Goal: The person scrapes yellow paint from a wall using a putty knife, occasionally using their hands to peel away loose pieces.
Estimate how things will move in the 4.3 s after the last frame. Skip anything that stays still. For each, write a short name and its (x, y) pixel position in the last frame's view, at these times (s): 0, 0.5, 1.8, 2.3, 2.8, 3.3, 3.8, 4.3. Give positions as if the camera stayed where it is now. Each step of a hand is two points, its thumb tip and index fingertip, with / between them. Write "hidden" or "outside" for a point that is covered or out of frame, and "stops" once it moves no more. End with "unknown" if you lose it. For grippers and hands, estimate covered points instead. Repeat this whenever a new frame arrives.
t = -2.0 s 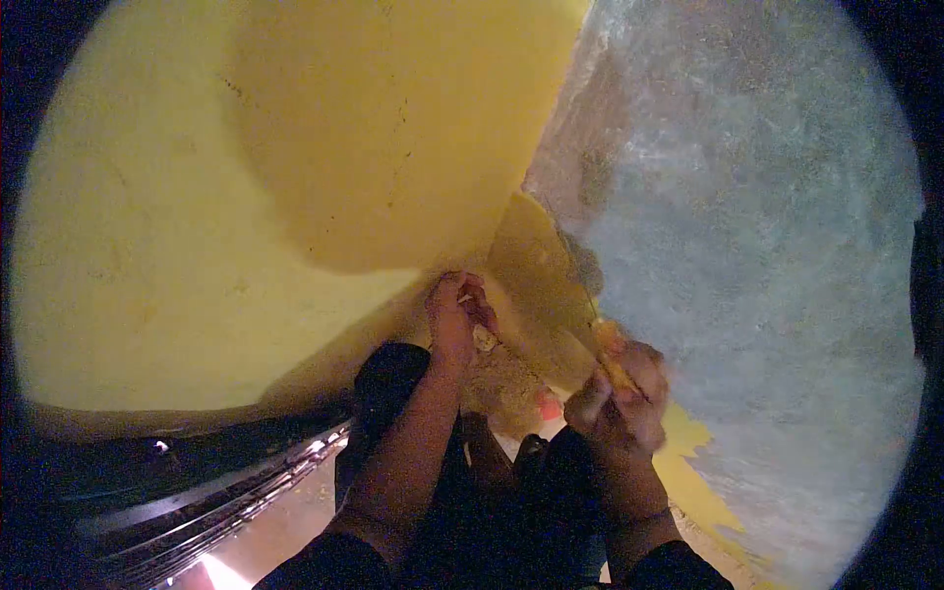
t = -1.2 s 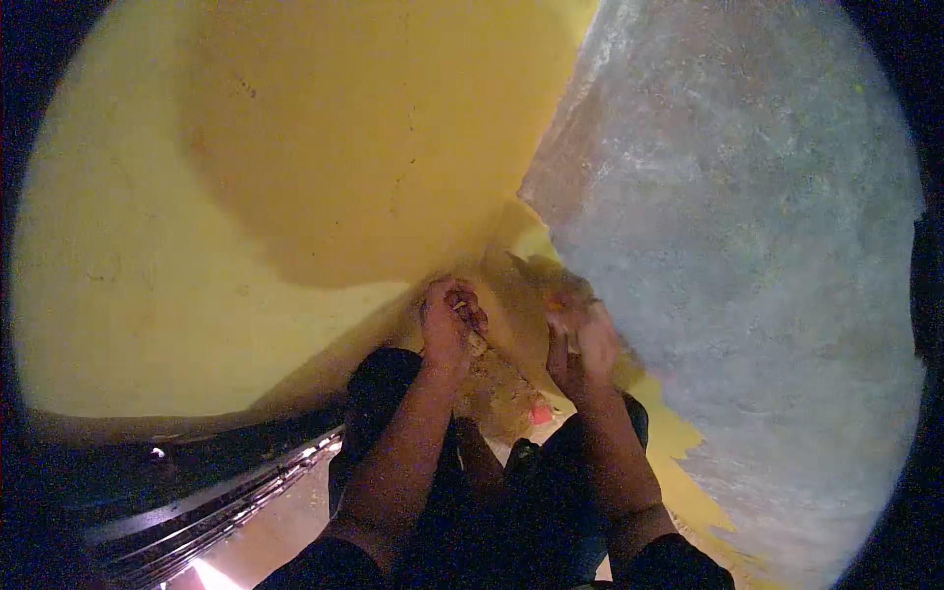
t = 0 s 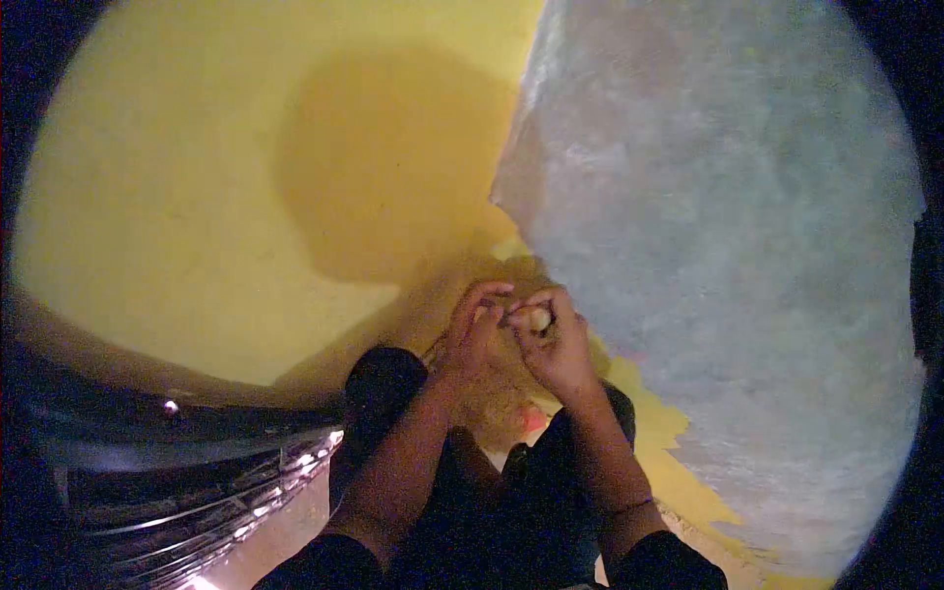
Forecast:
yellow-handled putty knife: (528, 316) (444, 308) (512, 205) (516, 205) (512, 202) (495, 213) (528, 202) (511, 201)
left hand: (501, 304)/(505, 291) (420, 288)/(448, 317) (430, 252)/(485, 243) (460, 243)/(504, 235) (428, 243)/(485, 232) (490, 222)/(495, 219) (463, 243)/(500, 236) (508, 211)/(509, 232)
right hand: (525, 321)/(531, 308) (505, 375)/(514, 371) (460, 395)/(465, 375) (464, 397)/(468, 375) stops

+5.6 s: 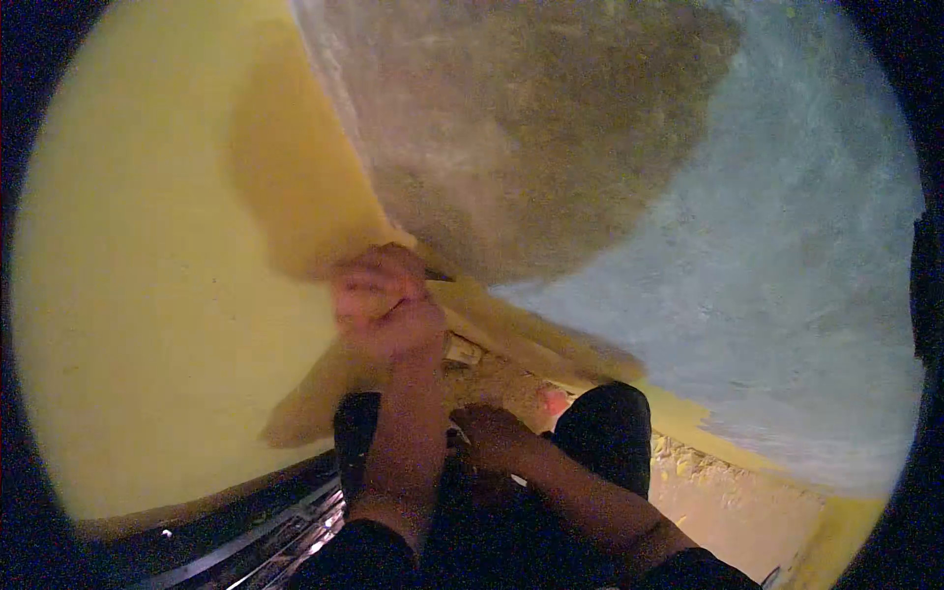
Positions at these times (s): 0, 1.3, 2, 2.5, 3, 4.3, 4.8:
yellow-handled putty knife: (413, 277) (410, 307) (427, 282) (442, 282) (440, 276) (422, 267) (431, 264)
left hand: (344, 317)/(377, 299) (413, 392)/(423, 372) (387, 299)/(400, 297) (478, 328)/(467, 323) (473, 320)/(467, 316) (482, 346)/(472, 323) (476, 287)/(469, 292)
right hand: (465, 451)/(458, 420) (463, 442)/(463, 412) (470, 440)/(472, 414) (470, 450)/(474, 427) (474, 442)/(476, 425) (464, 444)/(462, 421) (482, 453)/(472, 429)

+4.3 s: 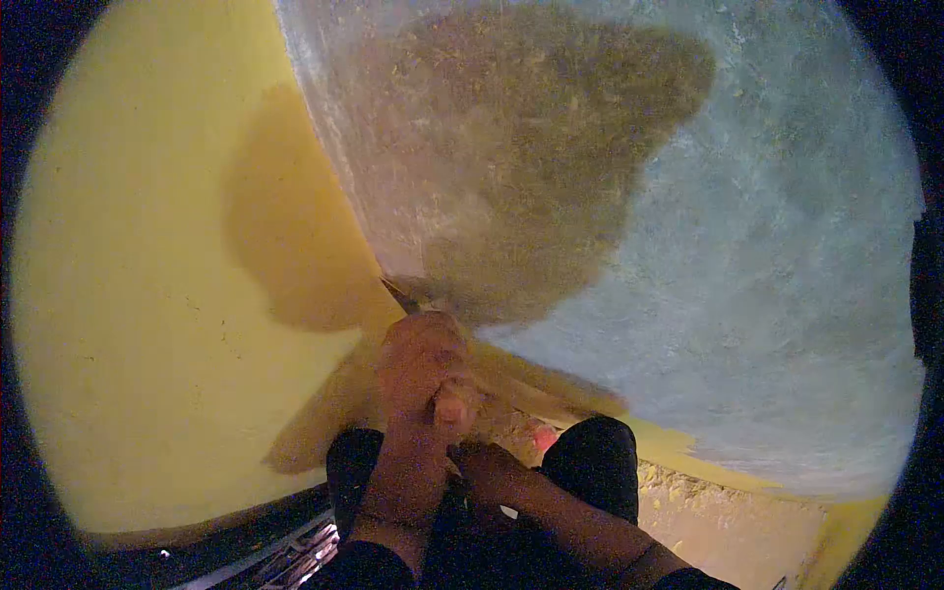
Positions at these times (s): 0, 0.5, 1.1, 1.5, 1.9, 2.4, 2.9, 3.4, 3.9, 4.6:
yellow-handled putty knife: (417, 314) (424, 309) (411, 314) (402, 315) (377, 339) (527, 426) (484, 439) (477, 437) (397, 529) hidden
left hand: (475, 387)/(464, 366) (466, 331)/(460, 335) (405, 435)/(439, 383) (352, 436)/(396, 382) (259, 425)/(311, 411) (547, 480)/(540, 419) outside/(422, 568) unknown
right hand: (455, 479)/(453, 457) (473, 487)/(463, 464) (463, 485)/(453, 458) (456, 479)/(452, 454) (466, 479)/(457, 456) (506, 463)/(520, 410) (468, 455)/(462, 447) (470, 439)/(460, 438) (398, 529)/(410, 523) unknown

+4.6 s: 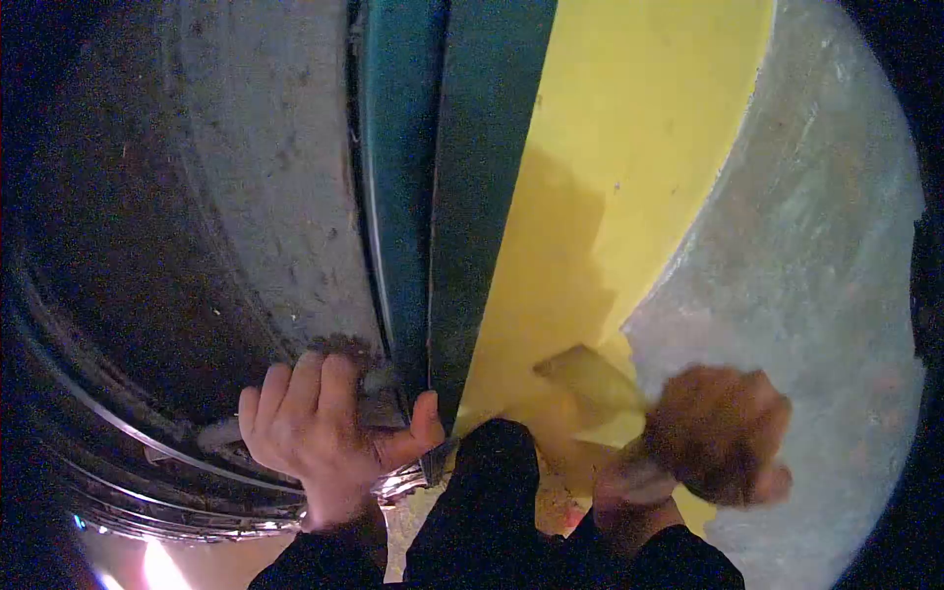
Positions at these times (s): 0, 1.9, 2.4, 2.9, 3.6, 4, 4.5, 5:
yellow-handled putty knife: (646, 407) (653, 459) (689, 383) (643, 418) (642, 415) (636, 416) (638, 416) (626, 398)
left hand: (428, 380)/(351, 375) (438, 372)/(387, 386) (624, 391)/(621, 370) (614, 445)/(620, 413) (624, 431)/(626, 392) stops
right hand: (755, 461)/(720, 447) (643, 458)/(649, 452) (689, 399)/(699, 401) (639, 431)/(650, 430) (633, 432)/(639, 420) (632, 431)/(638, 421) (634, 433)/(640, 424) (643, 411)/(650, 401)

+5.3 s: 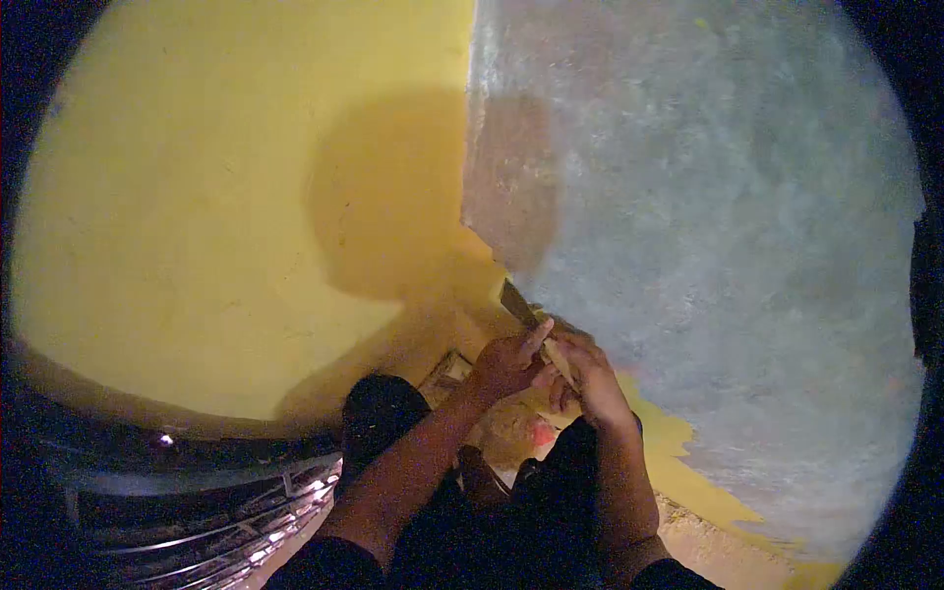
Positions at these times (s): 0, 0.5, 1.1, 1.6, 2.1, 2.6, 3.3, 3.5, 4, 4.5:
yellow-handled putty knife: (541, 333) (526, 348) (525, 328) (530, 336) (507, 310) (489, 292) (493, 306) (509, 300) (481, 282) (500, 301)
left hand: (547, 362)/(550, 316) (517, 359)/(498, 318) (562, 389)/(521, 308) (553, 408)/(522, 315) (543, 368)/(498, 293) (530, 332)/(477, 268) (522, 360)/(484, 280) (534, 339)/(494, 267) (506, 320)/(464, 258) (529, 350)/(486, 273)
right hand: (560, 346)/(555, 342) (536, 358)/(533, 336) (511, 361)/(522, 327) (511, 372)/(513, 341) (501, 343)/(499, 317) (481, 313)/(480, 287) (487, 336)/(487, 311) (506, 320)/(505, 299) (484, 302)/(485, 277) (491, 325)/(494, 299)

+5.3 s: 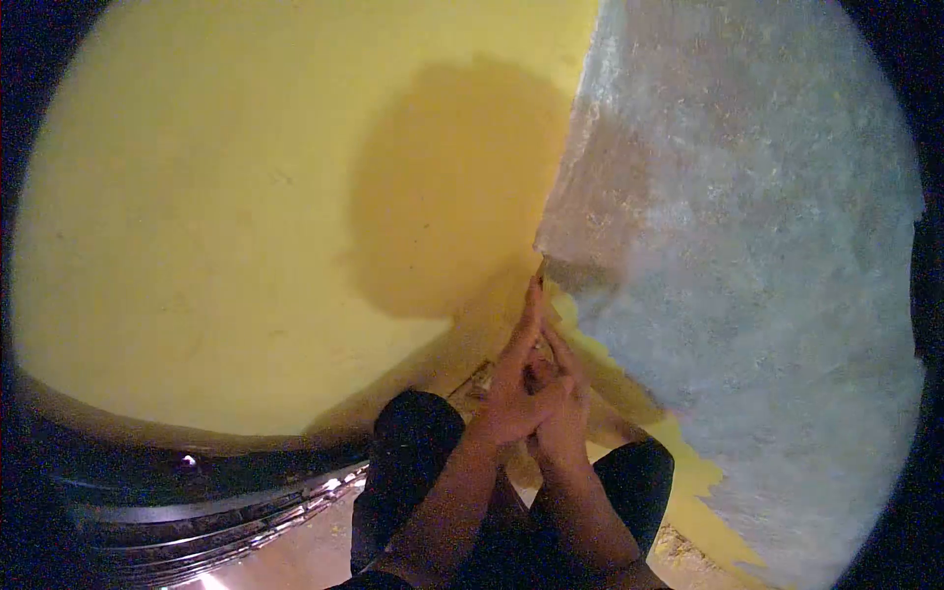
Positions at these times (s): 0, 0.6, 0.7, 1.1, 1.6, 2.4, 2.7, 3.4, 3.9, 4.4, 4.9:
yellow-handled putty knife: (541, 322) (546, 336) (553, 346) (544, 318) (548, 335) (576, 354) (633, 380) (603, 371) (594, 362) (601, 377) (612, 386)
right hand: (539, 355)/(540, 325) (550, 364)/(550, 340) (552, 369)/(553, 347) (545, 344)/(542, 323) (549, 365)/(553, 342) (578, 387)/(586, 354) (638, 400)/(645, 381) (587, 375)/(605, 382) (587, 374)/(611, 375) (600, 373)/(612, 383) (590, 379)/(605, 385)

